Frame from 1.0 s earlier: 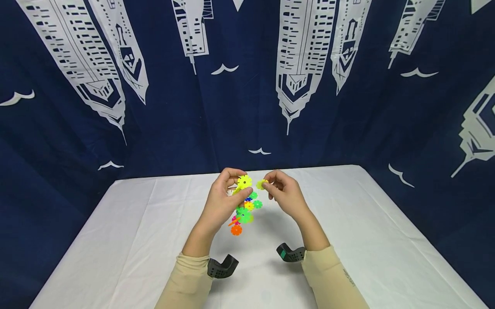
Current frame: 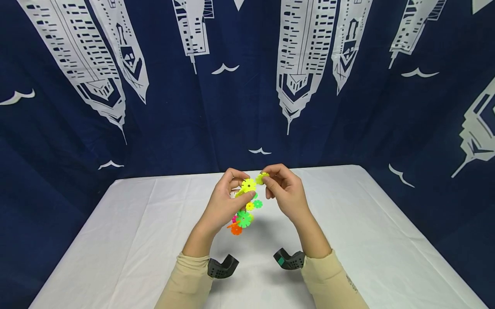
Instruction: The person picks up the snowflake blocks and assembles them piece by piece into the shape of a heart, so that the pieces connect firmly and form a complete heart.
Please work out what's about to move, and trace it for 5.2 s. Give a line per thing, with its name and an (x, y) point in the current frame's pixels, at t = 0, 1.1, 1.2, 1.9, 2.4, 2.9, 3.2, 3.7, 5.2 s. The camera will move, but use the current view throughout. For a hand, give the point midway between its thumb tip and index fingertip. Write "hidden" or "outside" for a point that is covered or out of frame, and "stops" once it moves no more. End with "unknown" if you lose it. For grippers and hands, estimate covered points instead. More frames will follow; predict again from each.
chain of snowflake blocks: (243, 203) (244, 208) (244, 208) (244, 209) (247, 203) (246, 193) (243, 191) (236, 191) (232, 194)
yellow snowflake block: (262, 179) (260, 183) (261, 183) (260, 184) (260, 179) (249, 166) (242, 161) (235, 162) (233, 167)
left hand: (257, 186) (260, 192) (260, 192) (261, 193) (259, 184) (251, 176) (247, 174) (238, 171) (239, 169)
right hand: (267, 177) (265, 183) (265, 184) (264, 186) (267, 179) (266, 177) (258, 188) (253, 205) (253, 213)

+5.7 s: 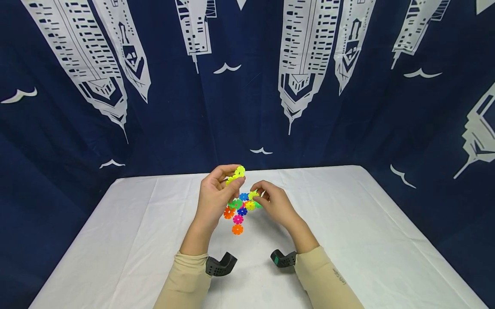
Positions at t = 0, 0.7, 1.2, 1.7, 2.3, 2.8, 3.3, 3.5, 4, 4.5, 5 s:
chain of snowflake blocks: (233, 196) (236, 195) (237, 194) (237, 196) (236, 195) (237, 196) (242, 207) (241, 205) (240, 204) (234, 203) (232, 204)
yellow snowflake block: (240, 172) (249, 181) (251, 184) (252, 185) (252, 186) (252, 187) (251, 187) (248, 185) (244, 182) (238, 181) (237, 181)
yellow snowflake block: (254, 196) (266, 177) (265, 178) (260, 181) (257, 181) (258, 181) (257, 179) (254, 176) (245, 172) (241, 170) (240, 171)
left hand: (248, 174) (256, 182) (259, 185) (260, 187) (260, 189) (261, 189) (259, 187) (256, 185) (247, 170) (243, 169) (243, 170)
right hand: (258, 195) (271, 177) (269, 177) (266, 179) (263, 180) (262, 180) (268, 171) (268, 172) (253, 191) (243, 216) (242, 228)

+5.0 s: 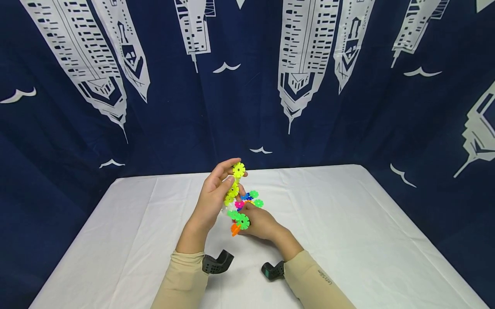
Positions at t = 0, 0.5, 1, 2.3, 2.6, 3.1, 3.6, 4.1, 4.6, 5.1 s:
chain of snowflake blocks: (231, 203) (228, 204) (226, 214) (232, 215) (230, 215) (231, 216) (231, 214) (231, 210) stops
yellow snowflake block: (237, 180) (235, 181) (230, 183) (242, 189) (242, 189) (243, 191) (239, 186) stops
yellow snowflake block: (239, 170) (238, 173) (237, 175) (251, 185) (250, 186) (251, 187) (246, 181) (242, 179) stops
orange snowflake block: (237, 228) (240, 217) (243, 205) (259, 178) (257, 179) (255, 180) (251, 172) (248, 170) stops
left hand: (242, 169) (243, 171) (248, 175) (260, 186) (260, 188) (261, 189) (255, 181) (253, 179) stops
right hand: (242, 227) (244, 227) (251, 206) (264, 174) (262, 176) (261, 177) (257, 176) (248, 198) (243, 218) (245, 224)

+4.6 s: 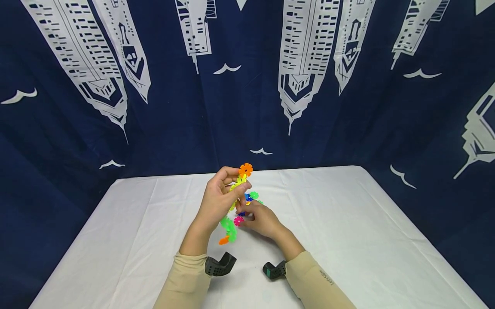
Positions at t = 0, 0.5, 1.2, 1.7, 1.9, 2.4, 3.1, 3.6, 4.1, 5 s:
yellow snowflake block: (241, 179) (242, 180) (242, 180) (242, 179) (241, 179) (247, 182) (246, 184) stops
orange snowflake block: (246, 170) (246, 170) (246, 170) (245, 171) (243, 171) (249, 173) (252, 179) (255, 182) stops
pink snowflake block: (239, 221) (239, 224) (239, 224) (242, 211) (251, 197) (258, 182) (268, 174) (266, 175) (264, 175) (259, 175)
left hand: (252, 181) (251, 181) (253, 180) (253, 178) (253, 177) (256, 176) (259, 182) stops
right hand: (244, 219) (245, 225) (243, 226) (247, 211) (251, 201) (259, 181) (270, 171) (269, 172) (267, 173) (263, 174)

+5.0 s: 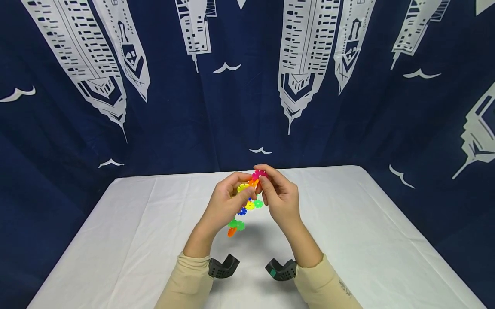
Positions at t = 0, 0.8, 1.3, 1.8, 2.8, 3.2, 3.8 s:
orange snowflake block: (254, 183) (246, 178) (246, 178) (247, 178) (249, 180) (249, 181) (246, 178)
pink snowflake block: (259, 175) (252, 171) (252, 171) (253, 171) (254, 173) (255, 173) (249, 172)
yellow snowflake block: (250, 206) (250, 206) (250, 206) (250, 206) (252, 209) (252, 210) (261, 189)
left hand: (260, 185) (255, 179) (255, 178) (256, 179) (258, 180) (258, 181) (253, 173)
right hand: (263, 173) (268, 171) (261, 188) (256, 202) (256, 210) (258, 210) (266, 188)

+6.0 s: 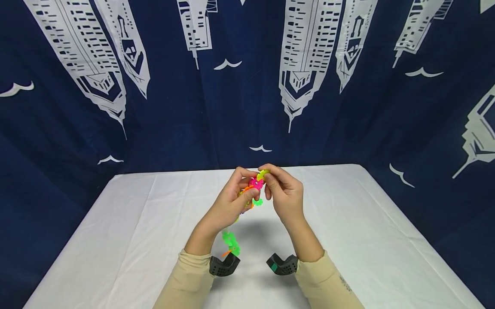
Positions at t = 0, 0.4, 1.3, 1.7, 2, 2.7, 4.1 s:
chain of snowflake blocks: (236, 219) (239, 215) (258, 178) (253, 170) (245, 167) (241, 177) (263, 183)
yellow snowflake block: hidden hidden (268, 173) (264, 167) (256, 166) (254, 181) hidden
yellow snowflake block: hidden hidden (276, 169) (274, 164) (266, 165) (260, 185) hidden
orange snowflake block: (248, 189) (248, 188) (285, 164) (284, 162) (276, 164) (265, 190) hidden
pink snowflake block: (257, 183) (254, 180) (295, 160) (295, 160) (285, 163) (271, 193) (276, 210)
yellow snowflake block: (262, 174) (263, 172) (308, 158) (306, 159) (296, 162) (275, 197) hidden
left hand: (263, 184) (262, 177) (256, 184) (246, 179) (237, 175) (239, 177) (251, 180)
right hand: (268, 173) (263, 174) (307, 156) (306, 157) (296, 161) (276, 174) (261, 180)

